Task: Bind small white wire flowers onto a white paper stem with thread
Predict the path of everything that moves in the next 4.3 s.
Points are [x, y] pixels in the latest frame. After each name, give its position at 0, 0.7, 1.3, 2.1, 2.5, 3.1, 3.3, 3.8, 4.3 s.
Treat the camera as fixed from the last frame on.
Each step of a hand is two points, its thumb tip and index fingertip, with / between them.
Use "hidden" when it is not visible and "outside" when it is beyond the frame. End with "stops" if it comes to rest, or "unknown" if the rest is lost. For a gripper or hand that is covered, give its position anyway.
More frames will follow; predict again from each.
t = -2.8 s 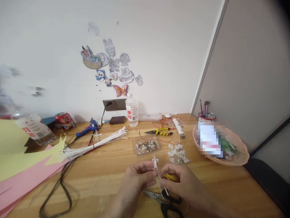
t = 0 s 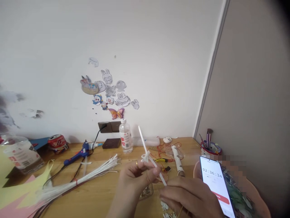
white paper strip with looped flower: [147, 156] [145, 154] [147, 157] [155, 151] [155, 150] [165, 157] [167, 156] [149, 149] [149, 149]
yellow tweezers: hidden [170, 191] [166, 191] [167, 187] [167, 189] [173, 194] [172, 192] [162, 179] [165, 180]
left hand: [161, 168]/[158, 170] [155, 165]/[152, 172] [157, 167]/[155, 175] [163, 174]/[165, 187] [162, 175]/[165, 191] [168, 182]/[170, 198] [167, 182]/[170, 196] [156, 168]/[155, 182] [158, 169]/[159, 182]
right hand: [172, 196]/[162, 196] [176, 191]/[166, 187] [182, 190]/[168, 183] [183, 192]/[170, 182] [184, 188]/[170, 188] [175, 193]/[178, 208] [175, 193]/[174, 207] [182, 187]/[168, 176] [182, 186]/[169, 175]

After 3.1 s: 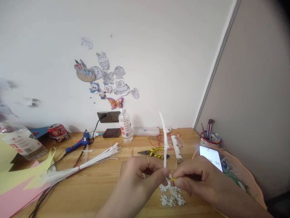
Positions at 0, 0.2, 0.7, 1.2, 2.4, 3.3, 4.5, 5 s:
white paper strip with looped flower: [166, 144] [167, 143] [149, 136] [149, 136] [158, 136] [162, 136] [167, 135] [159, 136]
yellow tweezers: [173, 179] [172, 177] [162, 165] [165, 166] [167, 159] [169, 161] [171, 162] [175, 167]
left hand: [168, 168]/[170, 183] [168, 168]/[170, 181] [156, 154]/[155, 168] [158, 156]/[160, 168] [160, 156]/[161, 162] [163, 155]/[164, 155] [163, 159]/[163, 160] [166, 164]/[162, 158]
right hand: [175, 178]/[177, 192] [175, 178]/[173, 190] [183, 173]/[168, 163] [183, 172]/[170, 161] [177, 169]/[172, 159] [184, 169]/[170, 161] [187, 167]/[175, 160] [183, 173]/[175, 160]

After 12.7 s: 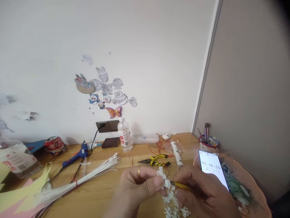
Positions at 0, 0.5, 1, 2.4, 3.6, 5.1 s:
white paper strip with looped flower: [164, 178] [166, 181] [165, 179] [171, 179] [167, 174] [164, 184]
yellow tweezers: [179, 185] [178, 187] [177, 190] [200, 198] [197, 193] [185, 185]
left hand: [166, 178]/[167, 184] [169, 182]/[170, 186] [167, 176]/[171, 184] [173, 180]/[177, 183] [167, 175]/[169, 173] [171, 178]/[171, 176]

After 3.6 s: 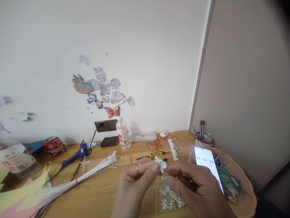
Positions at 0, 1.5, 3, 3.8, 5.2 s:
white paper strip with looped flower: [160, 165] [158, 174] [150, 158] stops
yellow tweezers: [187, 180] [177, 175] [187, 163] [190, 161] [187, 162]
left hand: [160, 166]/[162, 164] [164, 168]/[165, 167] [147, 157]/[148, 155] [145, 157]/[145, 154] [146, 157]/[146, 157]
right hand: [167, 175]/[165, 179] [163, 175]/[170, 186] [183, 161]/[177, 166] [184, 161]/[182, 159] [179, 163]/[178, 163]

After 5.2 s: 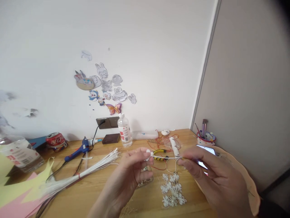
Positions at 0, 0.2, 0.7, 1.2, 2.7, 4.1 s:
white paper strip with looped flower: [151, 155] [151, 154] [151, 153] [152, 154] [152, 156] [157, 159]
left hand: [149, 154]/[149, 154] [149, 154]/[149, 152] [148, 154]/[148, 151] [148, 153]/[148, 151] [149, 155]/[149, 153] [161, 163]/[160, 162]
right hand: [184, 160]/[183, 161] [185, 160]/[184, 159] [186, 159]/[184, 156] [187, 158]/[184, 154] [179, 160]/[176, 157] [183, 159]/[172, 151]

